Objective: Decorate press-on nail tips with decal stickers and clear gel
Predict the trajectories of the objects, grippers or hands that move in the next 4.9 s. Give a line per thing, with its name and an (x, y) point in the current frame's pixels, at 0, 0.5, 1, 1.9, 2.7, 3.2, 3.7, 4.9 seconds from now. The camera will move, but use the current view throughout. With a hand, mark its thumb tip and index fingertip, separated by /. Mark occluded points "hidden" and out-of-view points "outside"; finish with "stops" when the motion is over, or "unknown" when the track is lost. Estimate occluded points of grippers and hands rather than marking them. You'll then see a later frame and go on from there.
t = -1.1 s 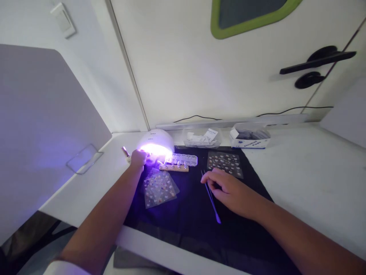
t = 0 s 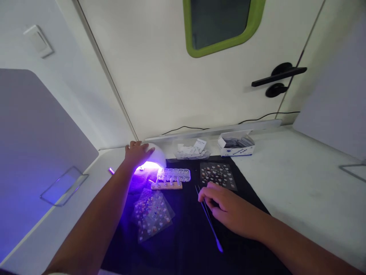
rose-gold nail stand with translucent tips: (166, 185) (166, 185) (166, 185) (167, 186) (176, 238) (177, 241) stops
left hand: (149, 148)/(147, 144) (136, 157)/(135, 143) (146, 177)/(146, 173) (153, 186)/(150, 185) (156, 248)/(157, 240) (151, 244)/(159, 235) (149, 240)/(156, 222) (149, 241)/(151, 222)
right hand: (212, 205)/(201, 205) (212, 203)/(200, 203) (217, 213)/(200, 209) (205, 206)/(206, 219) (201, 239)/(192, 231) (196, 236)/(196, 241) stops

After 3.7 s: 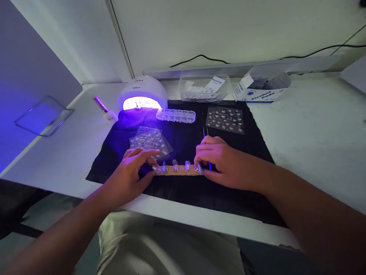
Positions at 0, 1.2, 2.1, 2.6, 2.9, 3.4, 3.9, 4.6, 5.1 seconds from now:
left hand: (152, 168)/(161, 154) (152, 168)/(155, 155) (153, 166)/(157, 151) (153, 167)/(158, 151) (156, 167)/(161, 151) (156, 167)/(161, 151) (152, 168)/(156, 152) (152, 168)/(155, 151) (152, 170)/(153, 148)
right hand: (199, 168)/(198, 172) (197, 169)/(198, 170) (198, 167)/(193, 174) (198, 169)/(198, 167) (201, 166)/(202, 167) (203, 170)/(199, 170) (198, 170)/(199, 170) (201, 171)/(193, 170) (200, 168)/(189, 162)

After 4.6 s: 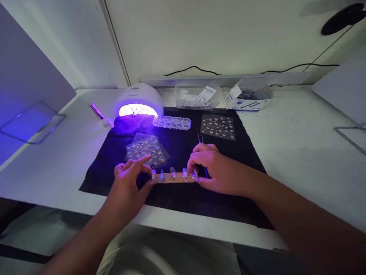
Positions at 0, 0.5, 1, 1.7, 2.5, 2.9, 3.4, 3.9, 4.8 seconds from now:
rose-gold nail stand with translucent tips: (174, 177) (174, 177) (175, 177) (177, 179) (173, 177) (174, 183) (178, 185) (180, 186) (181, 186)
left hand: (149, 175)/(152, 158) (149, 177)/(150, 155) (175, 183)/(181, 155) (173, 177)/(183, 157) (146, 183)/(153, 164) (155, 199)/(168, 175) (163, 199)/(161, 181) (149, 166)/(155, 159) (161, 172)/(166, 168)
right hand: (197, 177)/(190, 176) (196, 174)/(185, 168) (208, 174)/(190, 158) (209, 171)/(191, 155) (197, 172)/(183, 160) (187, 162)/(182, 152) (181, 166)/(187, 165) (203, 175)/(204, 173) (202, 200)/(199, 203)

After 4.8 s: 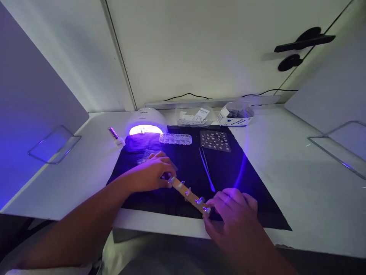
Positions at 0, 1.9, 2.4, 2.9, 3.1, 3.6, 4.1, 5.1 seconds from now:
rose-gold nail stand with translucent tips: (189, 196) (181, 197) stops
white alcohol pad packet: hidden hidden hidden hidden (255, 111) (190, 168) (178, 177) (186, 184)
right hand: (209, 207)/(206, 210) (250, 117)/(253, 112) (246, 118)/(249, 112) (246, 115)/(250, 109) (255, 109)/(258, 105) (199, 155)/(207, 160) (177, 162)/(187, 173) (188, 180)/(197, 202)

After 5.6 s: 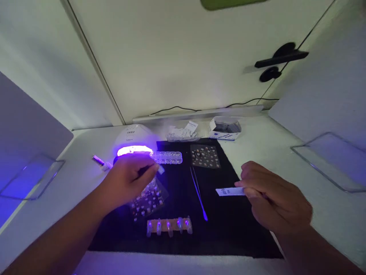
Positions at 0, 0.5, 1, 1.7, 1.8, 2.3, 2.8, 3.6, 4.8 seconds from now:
white alcohol pad packet: (231, 192) (224, 182) (190, 207) (158, 201) (159, 200) (162, 204) (164, 205) (163, 210) (196, 138)
left hand: (156, 164)/(149, 177) (183, 128)/(180, 122) (165, 209)/(170, 180) (149, 200)/(157, 194) (150, 200)/(157, 194) (152, 203)/(158, 197) (154, 204)/(158, 203) (158, 209)/(160, 210) (133, 172)/(133, 174)
right hand: (241, 187)/(233, 187) (235, 174)/(229, 181) (204, 199)/(193, 203) (166, 193)/(158, 197) (167, 193)/(160, 198) (169, 196)/(165, 202) (172, 201)/(178, 216) (165, 205)/(170, 210) (191, 142)/(196, 142)

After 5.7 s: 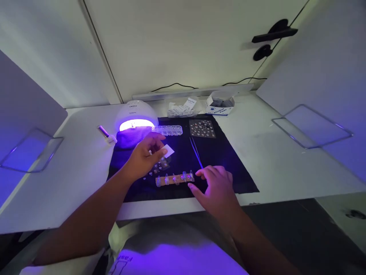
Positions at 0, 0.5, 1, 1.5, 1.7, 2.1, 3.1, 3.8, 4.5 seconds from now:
rose-gold nail stand with translucent tips: (174, 180) (174, 180) (168, 178) stops
small white alcohol wipe: (168, 151) (165, 153) (169, 155) (173, 159) stops
left hand: (166, 149)/(163, 140) (163, 152)/(161, 148) (167, 152)/(169, 155) (172, 157)/(174, 161) stops
right hand: (192, 180)/(196, 178) (187, 174)/(188, 173) (172, 163)/(171, 160) (168, 162)/(171, 163) stops

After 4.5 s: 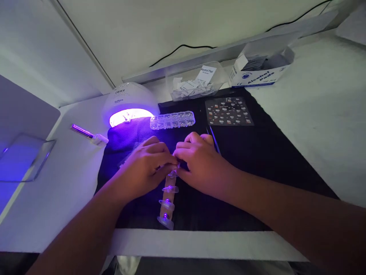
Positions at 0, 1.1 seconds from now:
left hand: (175, 161)/(176, 170) (161, 164)/(164, 168)
right hand: (172, 165)/(178, 169) (189, 186)/(194, 188)

